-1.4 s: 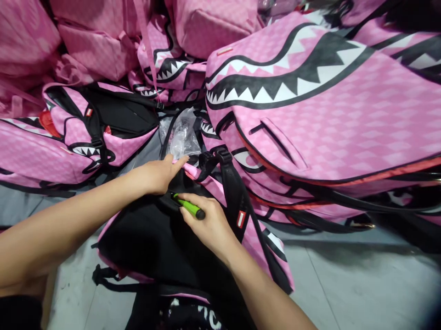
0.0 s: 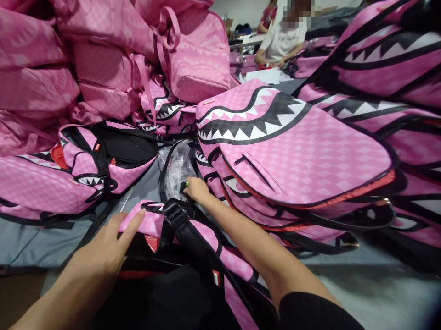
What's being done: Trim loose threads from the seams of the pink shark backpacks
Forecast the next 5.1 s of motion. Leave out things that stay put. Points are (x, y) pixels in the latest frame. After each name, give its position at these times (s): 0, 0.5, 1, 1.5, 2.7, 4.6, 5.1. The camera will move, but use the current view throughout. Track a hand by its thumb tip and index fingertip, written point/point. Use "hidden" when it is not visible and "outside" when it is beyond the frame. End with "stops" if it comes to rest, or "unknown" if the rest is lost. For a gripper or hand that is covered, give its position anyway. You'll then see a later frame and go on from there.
pink shark backpack with black back panel: (176, 280) (166, 278) (171, 257) (160, 275) outside (159, 298) (167, 324)
green and black thread trimming tool: (186, 184) (191, 178) (195, 175) (200, 171) (161, 289) (194, 251) outside
left hand: (117, 243)/(140, 213) (124, 240)/(151, 202) (131, 239)/(157, 201) (137, 235)/(156, 199) (125, 269)/(133, 273) (129, 249)/(121, 231) (78, 268)/(72, 249)
right hand: (182, 189)/(186, 185) (182, 180)/(186, 180) unknown

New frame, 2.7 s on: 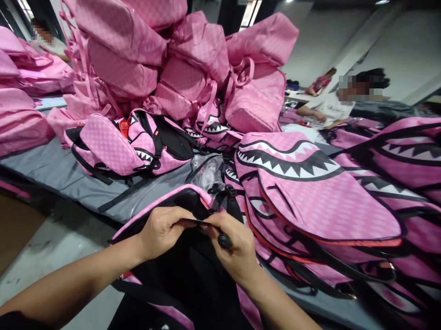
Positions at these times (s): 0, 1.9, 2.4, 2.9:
pink shark backpack with black back panel: (187, 266) (184, 259) (210, 265) outside
green and black thread trimming tool: (220, 237) (219, 239) outside hidden
left hand: (187, 220)/(196, 223) (168, 215)/(162, 201) (166, 203)/(155, 192) (300, 153)/(280, 150)
right hand: (209, 224)/(203, 229) (233, 241)/(224, 238) (313, 313)/(310, 312) (437, 162)/(419, 135)

